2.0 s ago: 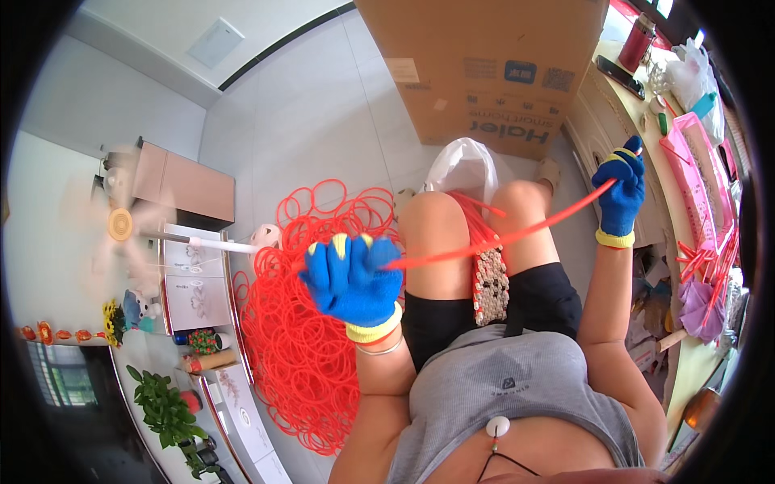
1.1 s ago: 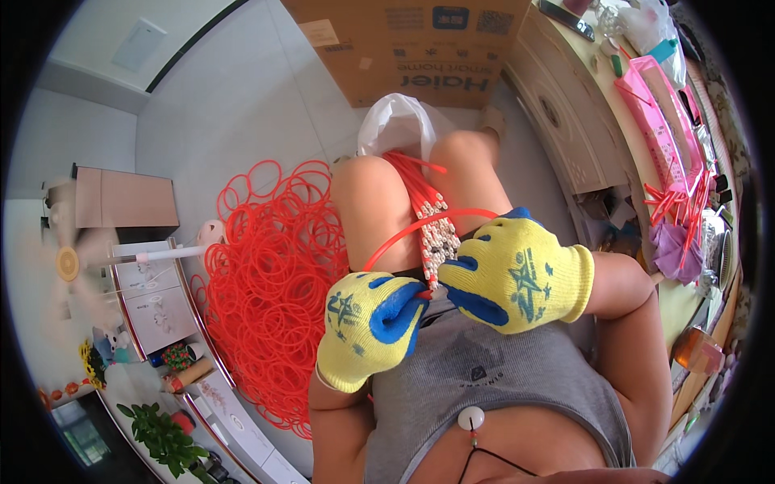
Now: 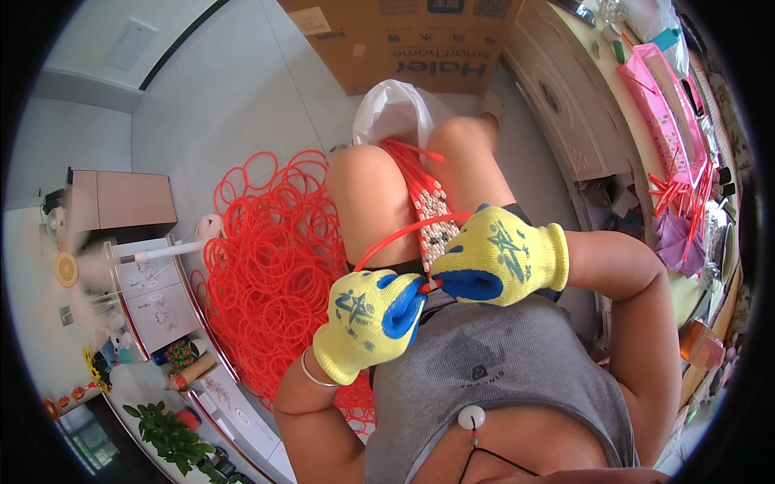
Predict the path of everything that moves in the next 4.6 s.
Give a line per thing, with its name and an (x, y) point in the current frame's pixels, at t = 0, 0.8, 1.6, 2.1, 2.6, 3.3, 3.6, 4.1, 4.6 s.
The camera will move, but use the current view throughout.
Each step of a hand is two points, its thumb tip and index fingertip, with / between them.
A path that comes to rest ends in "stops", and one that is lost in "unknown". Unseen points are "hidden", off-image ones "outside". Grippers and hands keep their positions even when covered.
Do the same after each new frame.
red plastic tube: (418, 225) (266, 257) hidden hidden hidden hidden hidden hidden hidden
red plastic tube: (415, 149) (415, 149) (403, 148) (565, 91) (691, 121) hidden hidden hidden hidden
left hand: (416, 300)/(417, 284) (277, 309)/(264, 295) (350, 255)/(339, 233) (343, 244)/(335, 235) (340, 227)/(332, 220) (345, 238)/(339, 234) (403, 276)/(386, 230) (412, 266)/(395, 215) (382, 250)/(370, 221)
right hand: (465, 296)/(434, 278) (475, 190)/(453, 155) (445, 174)/(422, 157) (643, 124)/(640, 105) (715, 229)/(717, 217) (706, 241)/(713, 227) (677, 192)/(682, 170) (476, 212)/(462, 190) (441, 190)/(431, 186)

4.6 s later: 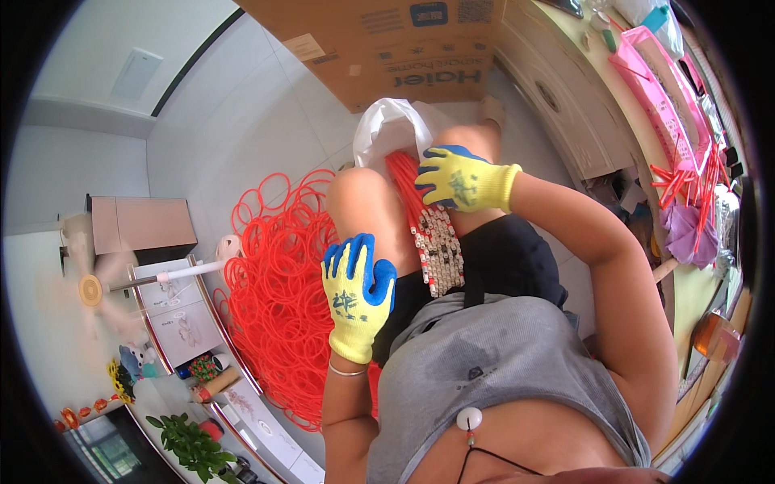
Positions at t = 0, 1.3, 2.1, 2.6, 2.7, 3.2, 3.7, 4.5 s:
red plastic tube: hidden (468, 163) (430, 237) (426, 234) (426, 233) (424, 252) (404, 244) hidden
left hand: (383, 265)/(369, 239) (284, 228)/(293, 225) (412, 321)/(409, 308) (414, 314)/(417, 303) (419, 312)/(421, 301) (418, 319)/(421, 302) (408, 321)/(409, 297) (321, 279)/(313, 263)
right hand: (440, 203)/(429, 200) (608, 91)/(595, 76) (473, 313)/(448, 294) (474, 304)/(447, 299) (470, 305)/(449, 299) (473, 312)/(454, 302) (461, 307)/(427, 294) (446, 178)/(423, 165)

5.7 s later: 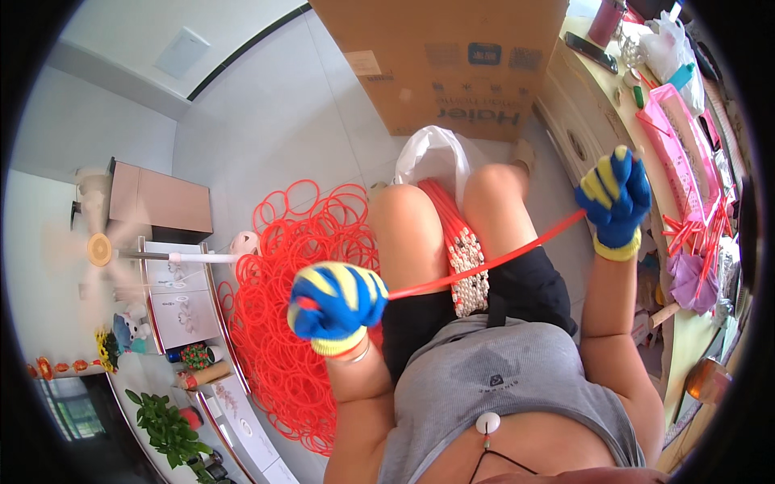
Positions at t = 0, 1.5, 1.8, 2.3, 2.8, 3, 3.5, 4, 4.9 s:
red plastic tube: (482, 267) (455, 259) (455, 271) (300, 258) hidden hidden hidden hidden hidden
red plastic tube: hidden hidden hidden hidden (506, 153) (571, 148) (492, 212) (464, 266) (458, 251)
left hand: (304, 308)/(333, 323) (439, 320)/(450, 299) (444, 327)/(452, 311) (280, 315)/(265, 301) (374, 288)/(373, 271) (446, 272)/(468, 248) (341, 238)/(360, 235) (434, 344)/(440, 326) (444, 322)/(450, 308)
right hand: (637, 163)/(622, 171) (495, 311)/(468, 285) (494, 328)/(468, 316) (483, 217)/(464, 207) (549, 137)/(537, 106) unknown

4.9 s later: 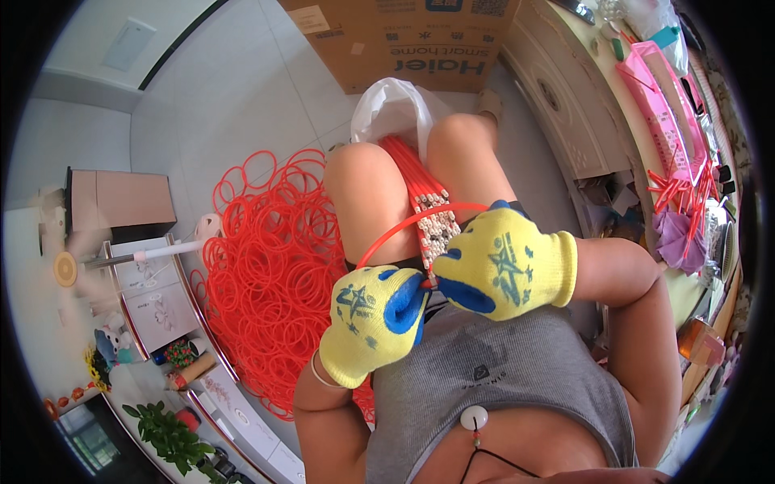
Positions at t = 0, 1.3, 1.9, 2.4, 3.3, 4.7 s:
red plastic tube: hidden hidden (461, 188) (539, 110) (465, 130) (444, 237)
left hand: (416, 296)/(420, 281) (271, 296)/(252, 283) (452, 181)/(448, 155) (411, 198)/(445, 199) (260, 210)/(266, 180) (422, 308)/(436, 281)
right hand: (466, 295)/(444, 276) (443, 198)/(423, 186) (464, 197)/(446, 173) (715, 114)/(704, 66) (601, 97)/(593, 84) (478, 300)/(457, 272)

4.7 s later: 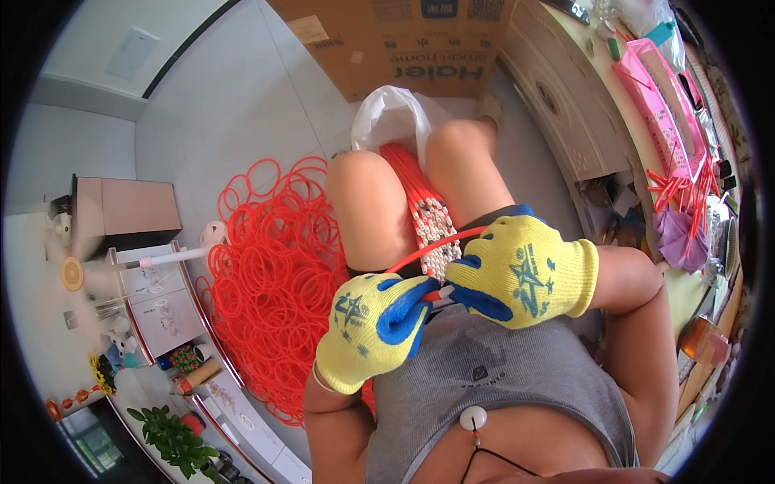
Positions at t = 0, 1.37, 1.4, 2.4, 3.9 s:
red plastic tube: (441, 242) (409, 239) (395, 234) hidden hidden
left hand: (420, 311)/(433, 285) (389, 307)/(391, 284) (377, 304)/(378, 279) (339, 258)/(326, 241) (261, 232)/(275, 208)
right hand: (475, 303)/(454, 276) (459, 283)/(424, 260) (453, 274)/(416, 245) (445, 201)/(423, 198) (599, 98)/(594, 85)

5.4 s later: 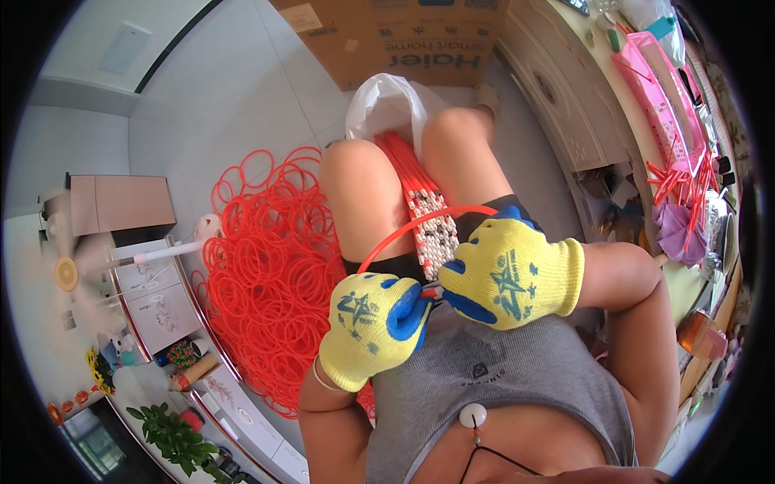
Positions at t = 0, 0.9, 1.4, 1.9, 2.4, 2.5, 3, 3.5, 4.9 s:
red plastic tube: (426, 217) (405, 226) hidden hidden hidden hidden hidden hidden hidden
red plastic tube: hidden hidden hidden hidden (539, 108) (523, 128) (454, 153) (464, 229) (422, 222)
left hand: (417, 304)/(416, 291) (409, 302)/(411, 283) (258, 311)/(242, 300) (352, 242)/(343, 222) (381, 206)/(407, 183) (373, 189)/(402, 164) (282, 215)/(292, 183) (286, 394)/(309, 375) (418, 296)/(424, 280)
right hand: (476, 302)/(443, 283) (459, 299)/(428, 281) (429, 190)/(413, 186) (428, 194)/(405, 180) unknown

